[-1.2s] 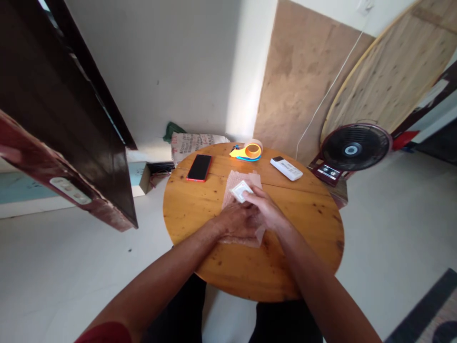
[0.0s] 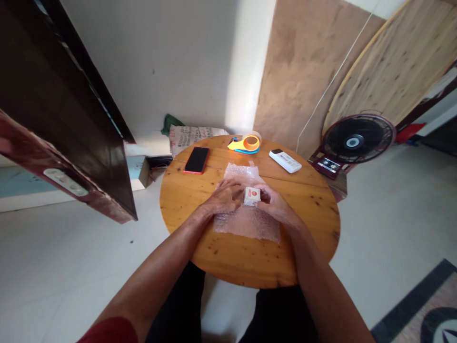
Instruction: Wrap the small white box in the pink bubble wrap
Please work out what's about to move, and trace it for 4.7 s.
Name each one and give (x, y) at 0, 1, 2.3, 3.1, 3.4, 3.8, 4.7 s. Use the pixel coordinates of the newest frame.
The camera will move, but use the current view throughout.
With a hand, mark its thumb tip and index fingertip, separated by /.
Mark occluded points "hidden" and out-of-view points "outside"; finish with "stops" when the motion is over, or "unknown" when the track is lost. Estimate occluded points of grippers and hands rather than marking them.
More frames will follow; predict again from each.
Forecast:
pink bubble wrap: (247, 206) (247, 206) (248, 185) (251, 184) (251, 184) (251, 184) (251, 190)
left hand: (237, 201)/(246, 191) (250, 203)/(257, 190) (250, 197)/(245, 194) (251, 190)/(237, 193) (252, 191)/(239, 193) stops
right hand: (255, 203)/(252, 190) (261, 203)/(259, 190) (265, 190)/(262, 194) (265, 193)/(264, 191) (263, 197)/(261, 190) (261, 196)/(260, 186) (257, 195)/(254, 199)

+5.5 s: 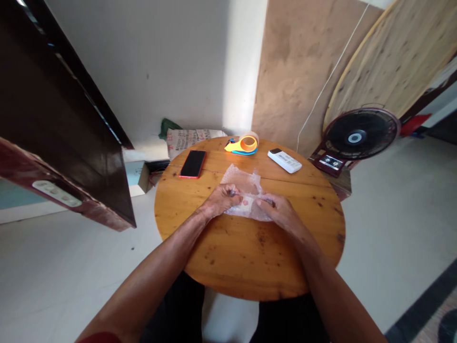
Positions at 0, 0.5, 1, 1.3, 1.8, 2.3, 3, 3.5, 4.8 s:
left hand: (249, 200)/(238, 200) (248, 199)/(237, 199) (248, 198)/(237, 198) (248, 198)/(236, 198) (230, 194)/(229, 183) (218, 198)/(211, 197) (228, 195)/(225, 197) (243, 213)/(248, 210) (242, 212)/(249, 212)
right hand: (259, 202)/(260, 206) (266, 201)/(274, 212) (262, 202)/(265, 203) (248, 203)/(246, 203) (245, 205)/(242, 201) (244, 209)/(243, 204) (243, 209)/(243, 202) (245, 210)/(249, 187) (267, 208)/(272, 193)

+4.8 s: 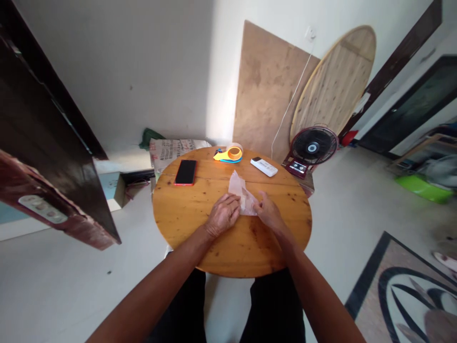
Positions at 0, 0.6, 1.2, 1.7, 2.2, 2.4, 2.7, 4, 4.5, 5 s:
left hand: (238, 209)/(243, 208) (240, 210)/(242, 210) (236, 204)/(237, 204) (241, 202)/(237, 203) (237, 203)/(237, 202) (237, 203)/(236, 202) (237, 203)/(239, 196) (236, 205)/(248, 193) (236, 203)/(244, 196) (235, 202)/(239, 193)
right hand: (256, 205)/(258, 193) (244, 195)/(244, 189) (242, 206)/(239, 190) (249, 200)/(238, 185) (240, 188)/(236, 187) (246, 182)/(242, 178) (239, 184)/(232, 176) (237, 185)/(238, 187) (239, 182)/(239, 184) (243, 183)/(241, 183)

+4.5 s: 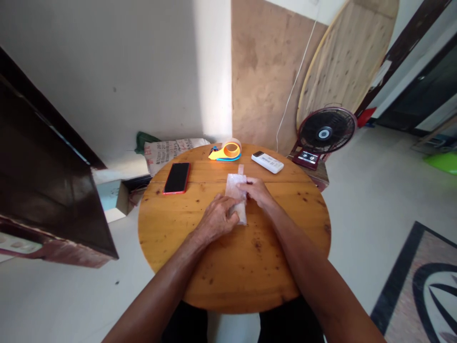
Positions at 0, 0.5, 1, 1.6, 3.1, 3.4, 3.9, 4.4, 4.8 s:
pink bubble wrap: (237, 198) (237, 198) (235, 204) (233, 216) stops
left hand: (233, 213)/(242, 203) (232, 212)/(236, 200) (234, 211)/(229, 194) (234, 215)/(233, 209) (236, 213)/(235, 206) (236, 208)/(238, 213) (240, 219)/(245, 208) (240, 215)/(241, 207) (239, 210)/(239, 207)
right hand: (237, 185)/(237, 186) (239, 188)/(238, 187) (240, 196)/(242, 198) (243, 216)/(235, 212) (239, 226)/(239, 207) (237, 226)/(238, 210) (240, 220)/(239, 208) (240, 217)/(238, 209) (240, 214)/(236, 207)

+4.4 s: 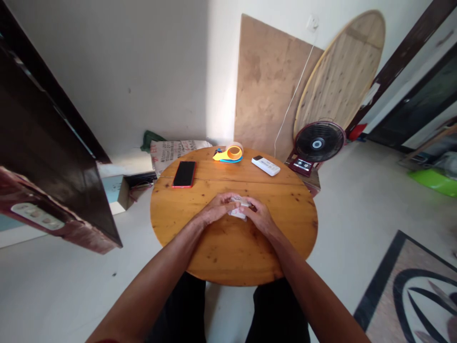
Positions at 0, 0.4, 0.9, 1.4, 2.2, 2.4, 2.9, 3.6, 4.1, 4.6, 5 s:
right hand: (241, 208)/(240, 202) (242, 206)/(238, 200) (242, 205)/(239, 199) (245, 204)/(242, 196) (255, 208)/(256, 192) (253, 206)/(252, 197) (257, 201)/(252, 201) (252, 205)/(247, 205) (247, 207)/(242, 207) (243, 211)/(241, 209) (253, 206)/(251, 200)

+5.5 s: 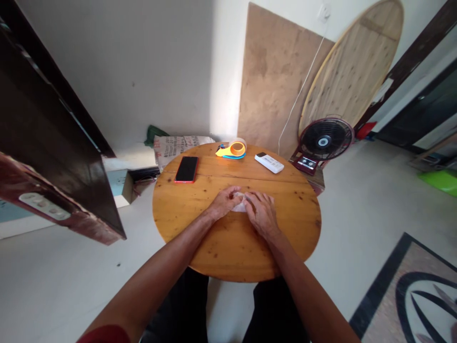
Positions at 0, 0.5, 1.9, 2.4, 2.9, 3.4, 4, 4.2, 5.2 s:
left hand: (245, 199)/(243, 191) (243, 196)/(242, 190) (237, 192)/(236, 187) (242, 196)/(239, 190) (246, 198)/(241, 187) stops
right hand: (246, 202)/(245, 196) (244, 203)/(241, 197) (253, 200)/(248, 192) (251, 201)/(248, 191) (250, 200)/(250, 191) (246, 186)/(247, 182) (247, 185)/(245, 182) (246, 186)/(242, 185) (247, 194)/(240, 193)

